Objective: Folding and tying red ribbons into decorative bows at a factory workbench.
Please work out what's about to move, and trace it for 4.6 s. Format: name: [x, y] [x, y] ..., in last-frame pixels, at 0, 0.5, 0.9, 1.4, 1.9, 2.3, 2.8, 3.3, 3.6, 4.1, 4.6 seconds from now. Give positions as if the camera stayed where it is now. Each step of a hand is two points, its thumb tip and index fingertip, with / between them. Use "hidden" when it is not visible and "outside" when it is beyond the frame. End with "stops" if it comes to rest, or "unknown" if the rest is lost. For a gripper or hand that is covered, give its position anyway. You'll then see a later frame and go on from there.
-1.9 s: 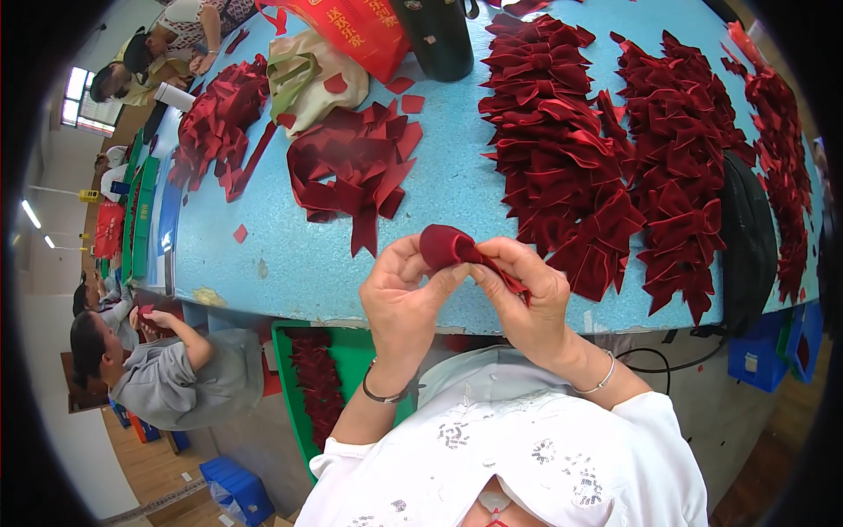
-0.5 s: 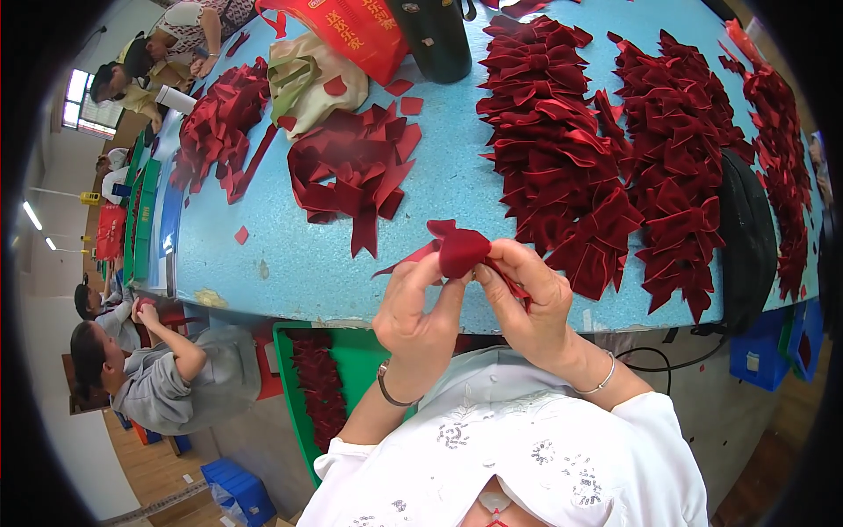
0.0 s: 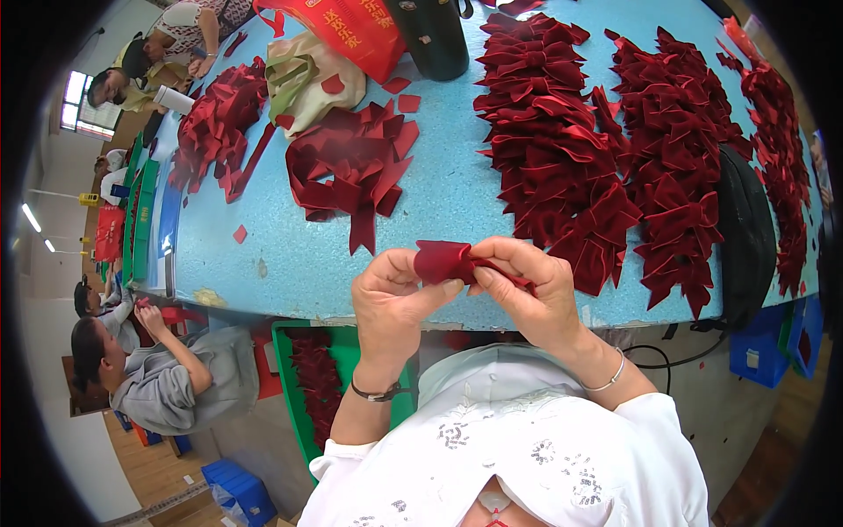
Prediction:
dark red velvet ribbon bow: [461, 262] [460, 259] [462, 258] [461, 265] [465, 266] [466, 263] [449, 261] [463, 244] [466, 251] [473, 256] [465, 257]
left hand: [452, 284]/[434, 256] [458, 279]/[442, 258] [462, 278]/[442, 262] [457, 279]/[443, 268] [460, 278]/[442, 273] [459, 277]/[442, 270] [455, 278]/[442, 264] [473, 269]/[439, 219] [475, 278]/[426, 218] [469, 273]/[406, 209] [457, 277]/[402, 213]
right hand: [480, 274]/[476, 250] [476, 273]/[474, 248] [475, 274]/[476, 247] [477, 274]/[476, 250] [478, 271]/[481, 248] [486, 271]/[489, 251] [480, 273]/[473, 259] [484, 262]/[480, 246] [488, 266]/[484, 251] [498, 275]/[495, 266] [490, 287]/[492, 279]

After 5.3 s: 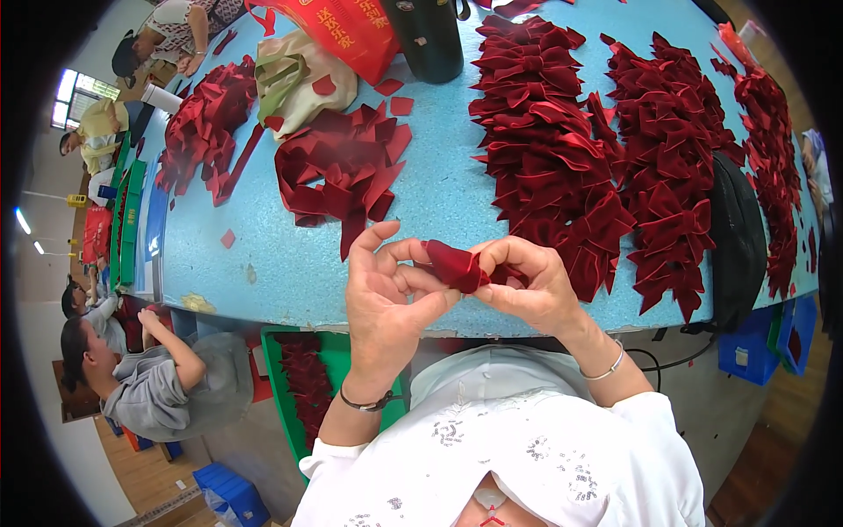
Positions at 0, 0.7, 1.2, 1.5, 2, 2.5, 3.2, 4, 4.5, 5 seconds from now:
dark red velvet ribbon bow: [464, 269] [465, 274] [477, 271] [485, 277] [501, 271] [495, 289] [470, 276] [486, 274] [481, 274] [477, 273]
left hand: [453, 291]/[396, 226] [451, 298]/[399, 231] [427, 291]/[404, 234] [434, 290]/[429, 263] [473, 317]/[487, 314] [463, 295]/[457, 276] [438, 283]/[428, 269] [471, 290]/[459, 270] [476, 296]/[464, 277] [466, 291]/[453, 275]
right hand: [482, 295]/[492, 290] [492, 296]/[497, 284] [507, 283]/[506, 267] [522, 283]/[516, 266] [528, 277]/[517, 258] [524, 290]/[516, 274] [507, 279]/[508, 266] [501, 288]/[511, 276] [500, 288]/[505, 276] [511, 280]/[503, 267]

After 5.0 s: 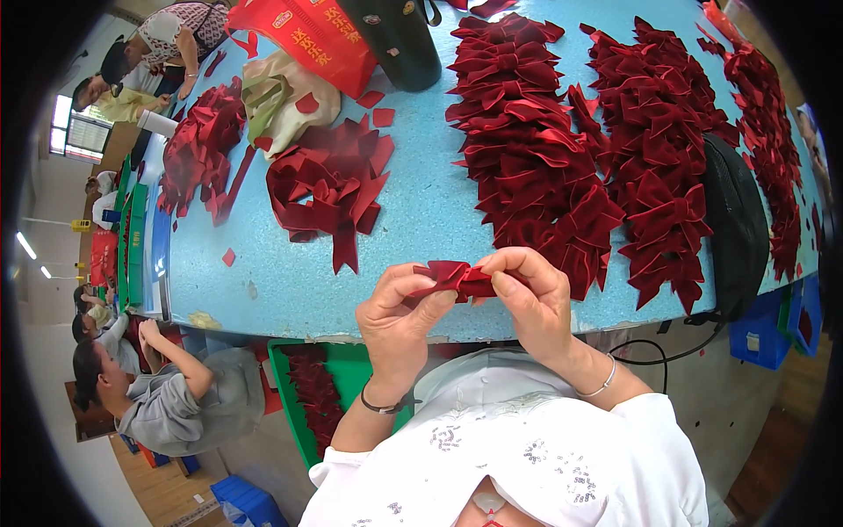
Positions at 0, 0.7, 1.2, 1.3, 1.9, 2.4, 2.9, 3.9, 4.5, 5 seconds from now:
dark red velvet ribbon bow: [460, 279] [462, 278] [464, 276] [465, 277] [465, 280] [469, 282] [472, 280] [491, 277] stops
left hand: [450, 297]/[436, 282] [439, 282]/[438, 275] [449, 289]/[447, 282] [451, 291]/[448, 282] [455, 295]/[446, 287] [462, 302]/[449, 292] [473, 306]/[456, 299] [467, 307]/[449, 278] [465, 309]/[450, 284] [470, 310]/[454, 296]
right hand: [494, 283]/[486, 272] [481, 290]/[480, 279] [478, 285]/[477, 271] [481, 284]/[478, 271] [479, 284]/[477, 268] [480, 281]/[486, 270] [478, 266]/[493, 259] [511, 277]/[488, 251] stops

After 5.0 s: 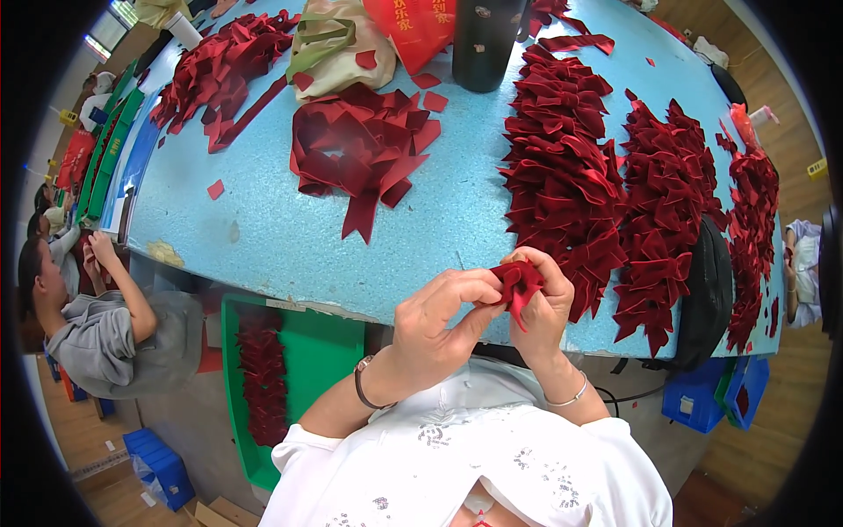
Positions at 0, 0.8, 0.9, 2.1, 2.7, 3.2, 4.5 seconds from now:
dark red velvet ribbon bow: [518, 283] [520, 287] [520, 287] [507, 282] [509, 283] [499, 265] [490, 268]
left hand: [496, 305]/[492, 288] [494, 296]/[498, 285] [494, 296]/[498, 285] [494, 277]/[493, 256] [486, 264]/[484, 237] [502, 244]/[502, 248] [475, 232]/[472, 229]
right hand: [520, 285]/[512, 254] [520, 283]/[517, 256] [520, 283]/[516, 257] [520, 285]/[521, 259] [526, 274]/[534, 254] [517, 274]/[522, 260] [512, 268]/[514, 259]

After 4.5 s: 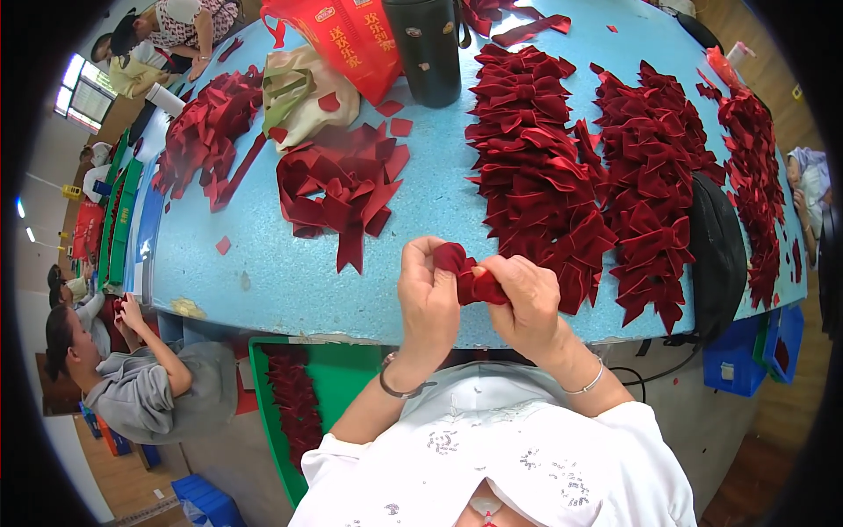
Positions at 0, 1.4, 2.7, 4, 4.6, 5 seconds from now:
dark red velvet ribbon bow: [469, 278] [484, 292] [471, 300] stops
left hand: [449, 247]/[447, 244] [464, 278]/[479, 280] [445, 268]/[448, 267] [421, 271]/[416, 267] [426, 267]/[443, 275] [432, 262]/[447, 286]
right hand: [490, 274]/[488, 265] [495, 269]/[495, 266] [485, 275]/[480, 287] [490, 274]/[475, 283] [493, 265]/[482, 275] [490, 269]/[482, 273]

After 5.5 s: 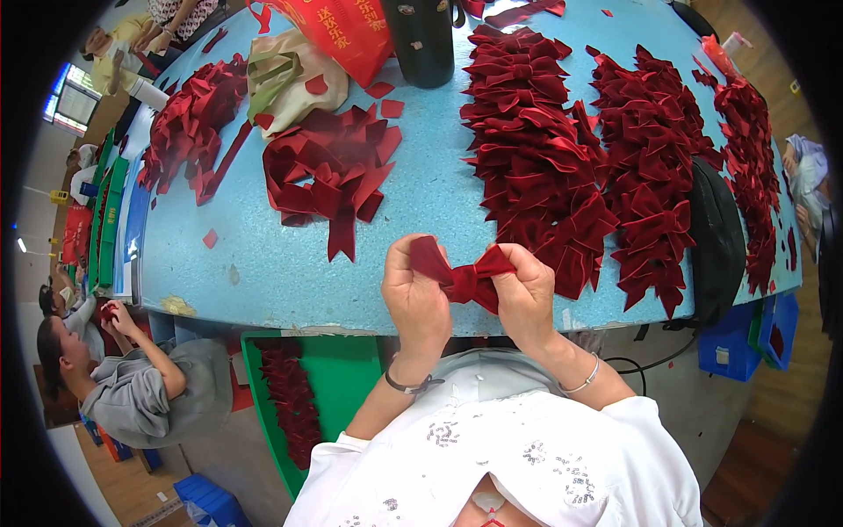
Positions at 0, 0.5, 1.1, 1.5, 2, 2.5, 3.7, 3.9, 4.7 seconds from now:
dark red velvet ribbon bow: [462, 282] [460, 285] [461, 280] [462, 288] [459, 293] [451, 312] [451, 314] [451, 315] [438, 316]
left hand: [425, 243]/[430, 245] [424, 259]/[414, 251] [437, 252]/[440, 249] [437, 251]/[432, 244] [438, 268]/[431, 236] [426, 277]/[426, 269] [418, 310]/[424, 280] [419, 308]/[429, 278] [411, 293]/[419, 317]
right hand: [489, 256]/[480, 256] [483, 261]/[475, 266] [485, 253]/[482, 249] [485, 260]/[479, 255] [479, 261]/[470, 266] [472, 283]/[466, 288] [473, 285]/[473, 285] [471, 289]/[472, 286] [461, 285]/[455, 290]

